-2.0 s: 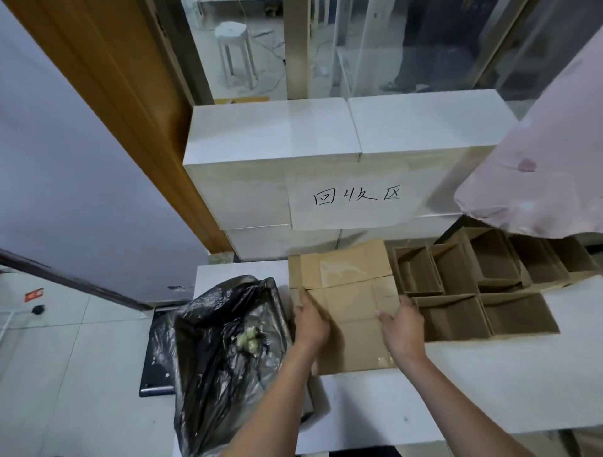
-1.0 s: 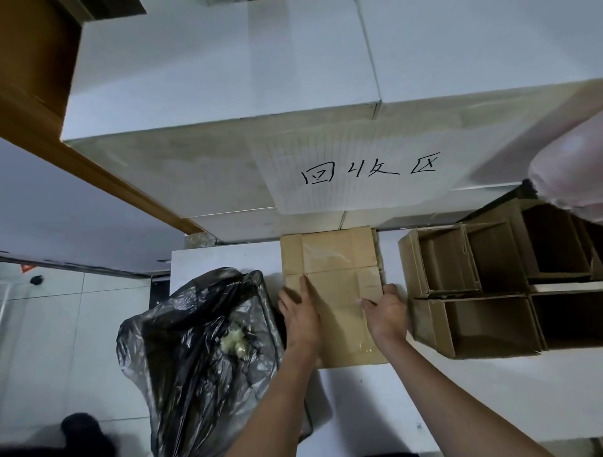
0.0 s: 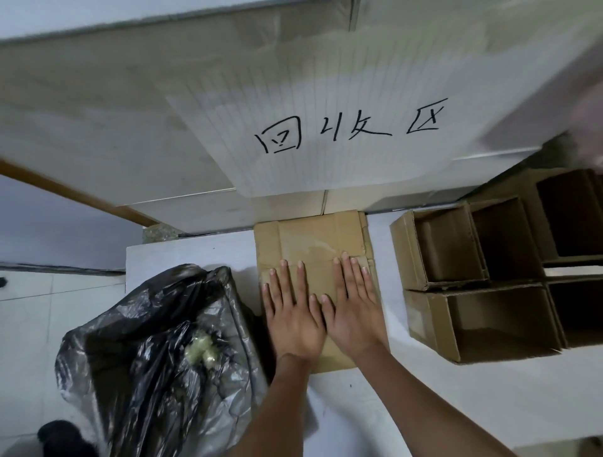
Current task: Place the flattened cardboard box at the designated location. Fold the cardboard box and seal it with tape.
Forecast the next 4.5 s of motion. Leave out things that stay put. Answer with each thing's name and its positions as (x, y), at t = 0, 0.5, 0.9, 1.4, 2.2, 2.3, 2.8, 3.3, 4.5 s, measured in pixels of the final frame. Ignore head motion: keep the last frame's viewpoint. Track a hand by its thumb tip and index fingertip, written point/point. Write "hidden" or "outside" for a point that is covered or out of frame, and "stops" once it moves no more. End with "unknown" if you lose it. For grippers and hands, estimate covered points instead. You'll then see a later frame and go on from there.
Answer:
small brown cardboard box: (579, 313) (579, 313) (579, 313) (579, 313) (579, 313) (579, 313) (579, 313) (578, 306) outside
left hand: (309, 296)/(294, 267) (313, 307)/(292, 275) (340, 411)/(318, 371) outside outside outside outside (596, 349)/(588, 320) outside
right hand: (325, 294)/(342, 261) (338, 297)/(351, 265) (390, 419)/(395, 393) outside outside outside outside outside outside

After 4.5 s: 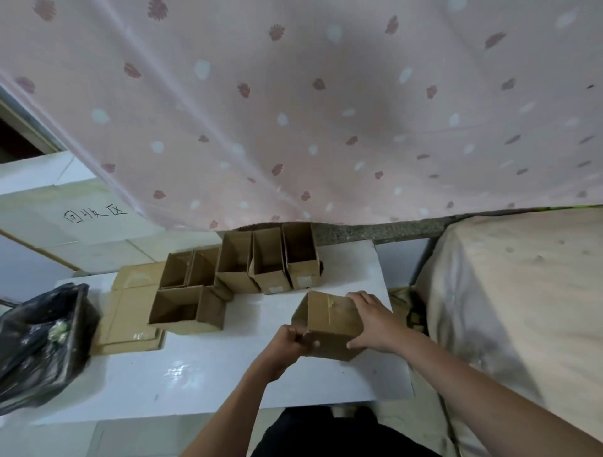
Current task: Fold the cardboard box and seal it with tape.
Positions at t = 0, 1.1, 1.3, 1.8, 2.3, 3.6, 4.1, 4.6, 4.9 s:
small brown cardboard box: (329, 325) (347, 335) (347, 336) (347, 334) (348, 334) (343, 333) (355, 326) (339, 328) (335, 326)
clear packing tape: hidden hidden hidden hidden hidden (387, 323) (388, 312) (351, 321) (351, 320)
left hand: (317, 343)/(322, 338) (353, 347)/(335, 312) (353, 349)/(334, 318) (355, 347)/(336, 314) (354, 345)/(339, 313) (355, 348)/(355, 304) (339, 351)/(342, 307) (331, 346)/(313, 303) (343, 338)/(320, 304)
right hand: (344, 344)/(347, 292) (352, 336)/(353, 324) (352, 327)/(353, 324) (353, 335)/(349, 317) (359, 326)/(361, 329) (403, 318)/(389, 303) (390, 312)/(383, 307) (355, 324)/(355, 327) (357, 315)/(346, 316)

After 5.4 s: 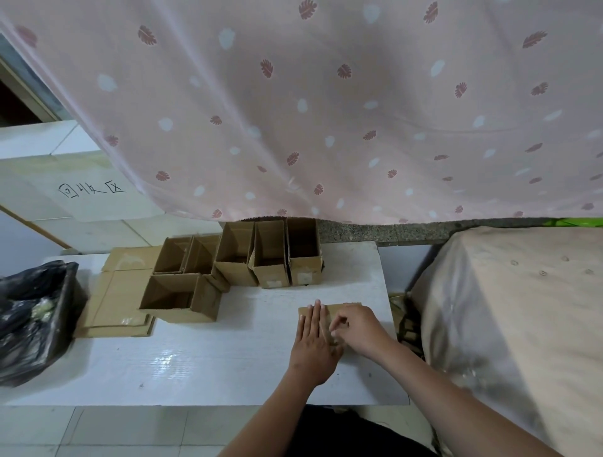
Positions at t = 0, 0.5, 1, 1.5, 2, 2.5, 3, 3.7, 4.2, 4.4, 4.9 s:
small brown cardboard box: (331, 325) (330, 327) (334, 329) (330, 327) (334, 328) (332, 329) (333, 329) (325, 332) (320, 330) (318, 330) (344, 334)
clear packing tape: (337, 329) (332, 330) (345, 327) (338, 328) (364, 322) (353, 328) (376, 318) (361, 332) (355, 326) (354, 322) (344, 327)
left hand: (340, 337)/(320, 303) (340, 341)/(322, 307) (342, 343)/(320, 307) (343, 343)/(322, 307) (345, 342)/(321, 307) (343, 343)/(320, 308) (341, 341)/(318, 307) (331, 344)/(309, 310) (327, 344)/(303, 309) (330, 347)/(304, 306) (336, 357)/(330, 308)
right hand: (334, 335)/(331, 332) (330, 331)/(329, 330) (347, 329)/(347, 326) (339, 324)/(330, 320) (367, 326)/(364, 325) (356, 333)/(356, 331) (391, 325)/(379, 318) (369, 336)/(364, 335) (365, 329)/(345, 319) (353, 326)/(345, 324) (345, 332)/(346, 331)

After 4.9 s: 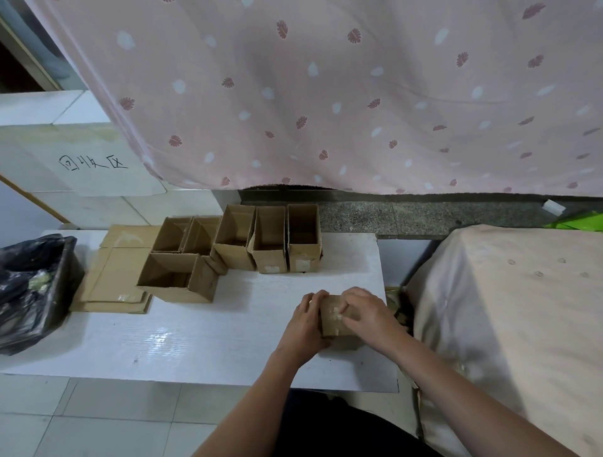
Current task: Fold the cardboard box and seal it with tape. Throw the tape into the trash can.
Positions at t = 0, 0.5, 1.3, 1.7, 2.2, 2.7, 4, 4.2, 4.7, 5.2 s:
clear packing tape: (340, 314) (340, 317) (334, 319) (346, 302) (344, 301) (336, 296) (104, 275) (45, 288) outside (23, 279)
left hand: (330, 343)/(326, 295) (325, 335)/(314, 292) (339, 332)/(321, 299) (342, 330)/(321, 296) (342, 327)/(321, 295) (326, 323)/(313, 297) (67, 307)/(59, 300) outside outside outside
right hand: (341, 319)/(342, 317) (341, 315)/(330, 313) (329, 321)/(337, 317) (346, 299)/(337, 293) (336, 296)/(325, 294) (331, 300)/(327, 288) (92, 275)/(95, 270) (27, 292)/(33, 290) outside (20, 279)/(20, 281)

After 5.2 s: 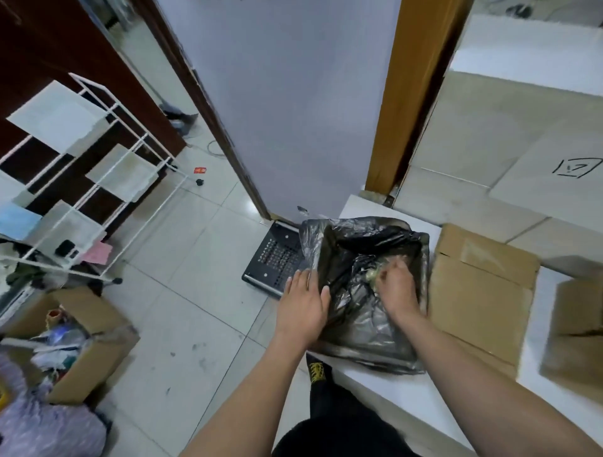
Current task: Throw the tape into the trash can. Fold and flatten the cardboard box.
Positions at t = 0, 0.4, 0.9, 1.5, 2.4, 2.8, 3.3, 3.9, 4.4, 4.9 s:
clear packing tape: (376, 275) (384, 266) hidden hidden (379, 274) stops
left hand: (324, 284)/(313, 267) (315, 274)/(310, 260) (311, 270)/(309, 254) (320, 281)/(317, 260) outside outside outside outside outside outside
right hand: (381, 278)/(380, 281) (375, 275)/(379, 278) (380, 279)/(383, 260) (355, 278)/(372, 271) outside outside outside outside outside outside

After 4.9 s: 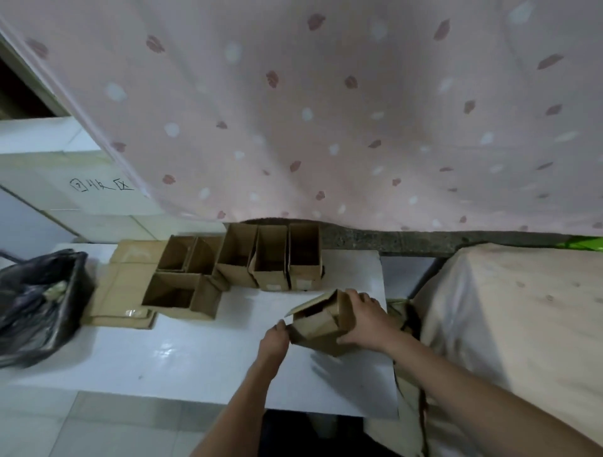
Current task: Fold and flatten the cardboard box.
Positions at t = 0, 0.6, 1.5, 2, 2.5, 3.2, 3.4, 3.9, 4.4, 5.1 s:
small brown cardboard box: (322, 322) (330, 335) (331, 326) (334, 326) (334, 327) (332, 330) (332, 330) (333, 331) (337, 340) (336, 351)
left hand: (278, 319)/(282, 330) (291, 325)/(300, 332) (328, 321)/(315, 321) (321, 326)/(319, 321) (307, 330)/(300, 325) (321, 332)/(304, 322) (315, 329)/(307, 323) (304, 317)/(313, 318) (323, 355)/(319, 335) (331, 342)/(324, 319)
right hand: (334, 341)/(342, 289) (342, 358)/(356, 310) (338, 311)/(346, 308) (341, 317)/(342, 324) (359, 321)/(367, 331) (342, 324)/(368, 308) (340, 321)/(359, 300) (361, 299)/(357, 311) (371, 351)/(373, 341) (342, 341)/(348, 319)

